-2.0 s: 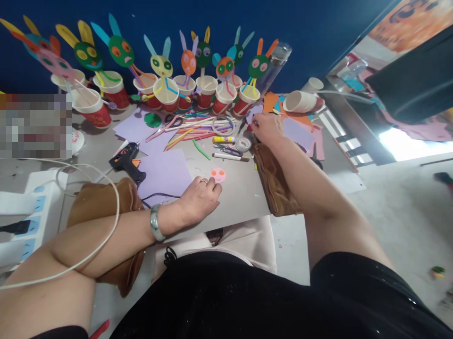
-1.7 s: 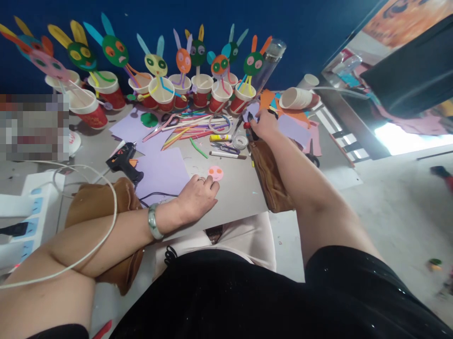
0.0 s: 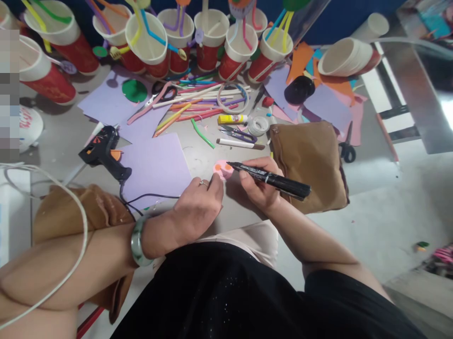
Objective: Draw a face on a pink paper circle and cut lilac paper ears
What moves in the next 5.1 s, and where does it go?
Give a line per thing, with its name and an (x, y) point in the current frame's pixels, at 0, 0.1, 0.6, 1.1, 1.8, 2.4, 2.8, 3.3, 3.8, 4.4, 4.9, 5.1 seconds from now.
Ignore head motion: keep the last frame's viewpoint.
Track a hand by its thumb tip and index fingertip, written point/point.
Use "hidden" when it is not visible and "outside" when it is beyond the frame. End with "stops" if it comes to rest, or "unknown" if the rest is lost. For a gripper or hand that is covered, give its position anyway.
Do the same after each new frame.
black marker: (270, 179) (268, 179) (257, 181) (253, 181) (253, 180) (251, 180) (256, 177) (256, 178) (266, 157) (267, 148) (262, 158) (258, 158)
right hand: (239, 172)/(240, 166) (237, 173)/(239, 166) (230, 174)/(231, 174) (226, 174)/(229, 175) (225, 174)/(230, 173) (225, 175)/(230, 173) (231, 172)/(233, 171) (230, 172)/(234, 174) (248, 152)/(251, 162) (261, 136)/(251, 153) (233, 160)/(241, 159) (228, 158)/(235, 153)

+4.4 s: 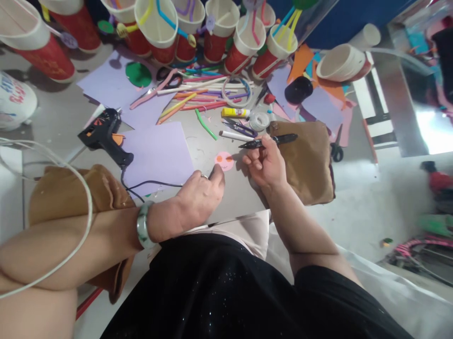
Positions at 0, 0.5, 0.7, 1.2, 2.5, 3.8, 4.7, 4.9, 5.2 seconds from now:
black marker: (269, 141) (263, 150) (259, 150) (228, 124) (267, 141) (304, 153) (278, 151) (276, 152) (261, 168)
left hand: (216, 192)/(221, 175) (215, 188)/(223, 172) (218, 190)/(223, 174) (215, 191)/(223, 175) (216, 188)/(223, 175) (231, 198)/(233, 184) (228, 193)/(228, 188) stops
right hand: (265, 128)/(253, 146) (237, 150)/(244, 150) (232, 148)/(239, 144) (202, 131)/(212, 124) (255, 130)/(256, 139) (281, 145)/(266, 129) (271, 145)/(266, 143) (268, 150)/(265, 144) (247, 155)/(241, 147)

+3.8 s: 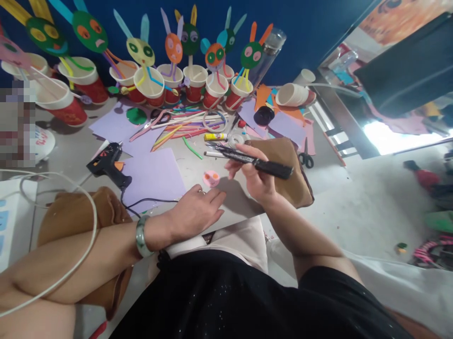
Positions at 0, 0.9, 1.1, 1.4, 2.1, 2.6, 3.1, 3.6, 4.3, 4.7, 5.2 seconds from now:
black marker: (255, 163) (241, 162) (241, 164) (235, 177) (201, 143) (186, 138) stops
white pen with brown end: (214, 153) (214, 153) (214, 153) (214, 153) (214, 153) (214, 153) (214, 153) (220, 156) (243, 198) (254, 200) (254, 205)
left hand: (219, 208)/(220, 196) (215, 203)/(217, 199) (216, 204)/(216, 200) (215, 203)/(214, 201) (210, 202)/(212, 199) (210, 200)/(213, 197) (211, 202)/(210, 199) (212, 203)/(211, 200) (233, 211)/(217, 215) (240, 209)/(221, 218) (247, 210)/(225, 222)
right hand: (244, 159)/(235, 148) (238, 160)/(237, 158) (238, 163)/(236, 159) (226, 169)/(220, 163) (206, 141)/(198, 138) (194, 149)/(183, 145) (237, 131)/(234, 131) (232, 158)/(230, 157) (231, 201)/(231, 203) (247, 200)/(245, 202) (251, 204)/(252, 205)

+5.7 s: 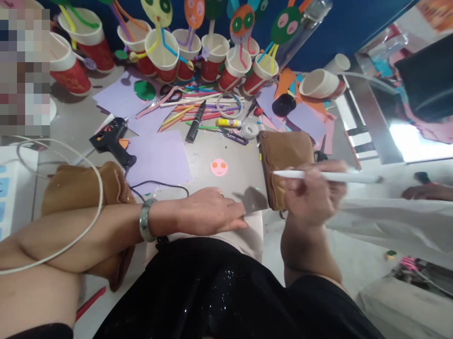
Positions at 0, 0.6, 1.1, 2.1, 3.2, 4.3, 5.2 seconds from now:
white pen with brown end: (326, 177) (254, 166) (255, 173) (253, 170) (253, 170) (257, 172) (241, 176)
left hand: (245, 224)/(226, 219) (225, 198)/(214, 191) (222, 197)/(216, 192) stops
right hand: (317, 166)/(314, 173) (237, 161)/(239, 162) (236, 166)/(238, 167) (232, 164)/(238, 169) (234, 164)/(239, 169) (241, 165)/(242, 167) (226, 171)/(227, 173)

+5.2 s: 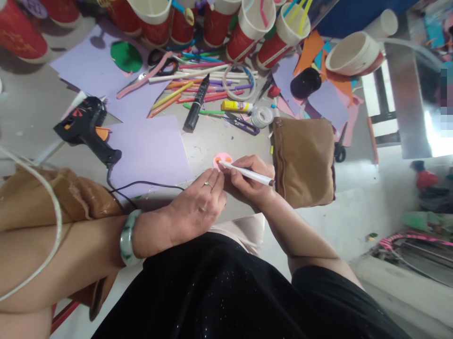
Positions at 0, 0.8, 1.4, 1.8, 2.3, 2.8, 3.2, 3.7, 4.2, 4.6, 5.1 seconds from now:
white pen with brown end: (247, 173) (246, 172) (246, 172) (250, 171) (249, 172) (260, 171) stops
right hand: (230, 168)/(232, 170) (230, 168)/(231, 168) (230, 168)/(231, 169) (234, 166)/(235, 169) (233, 166)/(235, 169) (244, 163)/(247, 166) (240, 163)/(245, 167) (238, 162)/(243, 167) (247, 161)/(250, 166) stops

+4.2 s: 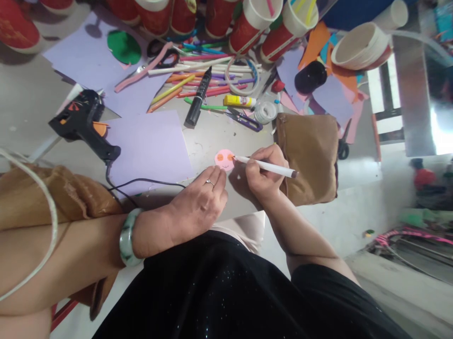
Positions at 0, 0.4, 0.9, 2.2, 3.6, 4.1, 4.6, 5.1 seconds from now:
white pen with brown end: (266, 166) (264, 166) (264, 165) (277, 185) (241, 232) (308, 126) (290, 106) (290, 104)
left hand: (222, 197)/(219, 186) (222, 197)/(218, 187) (222, 197)/(219, 188) (236, 182)/(227, 184) (235, 193)/(246, 182) (241, 192)/(233, 175) (222, 198)/(226, 169) (224, 204)/(229, 170)
right hand: (250, 158)/(253, 164) (246, 158)/(251, 163) (248, 158)/(252, 164) (259, 169)/(259, 174) (222, 217)/(219, 215) (299, 140)/(294, 120) (279, 106)/(278, 95) (227, 104)/(224, 97)

